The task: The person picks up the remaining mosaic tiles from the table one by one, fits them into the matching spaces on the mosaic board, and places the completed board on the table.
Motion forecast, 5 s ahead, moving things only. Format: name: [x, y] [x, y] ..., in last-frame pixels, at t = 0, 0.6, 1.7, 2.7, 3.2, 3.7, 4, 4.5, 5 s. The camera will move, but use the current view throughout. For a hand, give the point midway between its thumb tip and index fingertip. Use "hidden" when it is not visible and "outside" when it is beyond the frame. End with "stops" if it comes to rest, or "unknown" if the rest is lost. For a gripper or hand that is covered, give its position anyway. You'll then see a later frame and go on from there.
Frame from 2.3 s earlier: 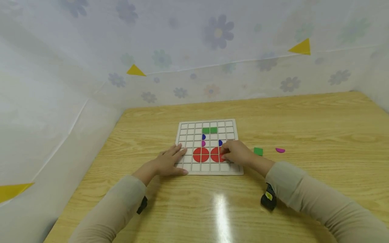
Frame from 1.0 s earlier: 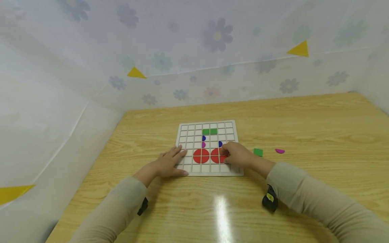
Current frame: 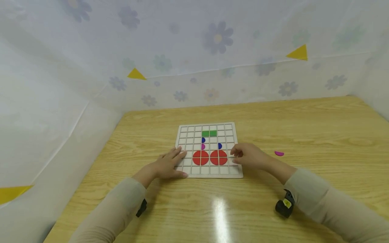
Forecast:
magenta semicircle tile: [279, 153] [279, 153] [279, 153] [277, 153] [277, 153] [276, 153] [275, 150] [268, 147] [261, 143]
right hand: [234, 158] [249, 157] [278, 149] [279, 154] [277, 154] [276, 153] [276, 151] [271, 147] [262, 144]

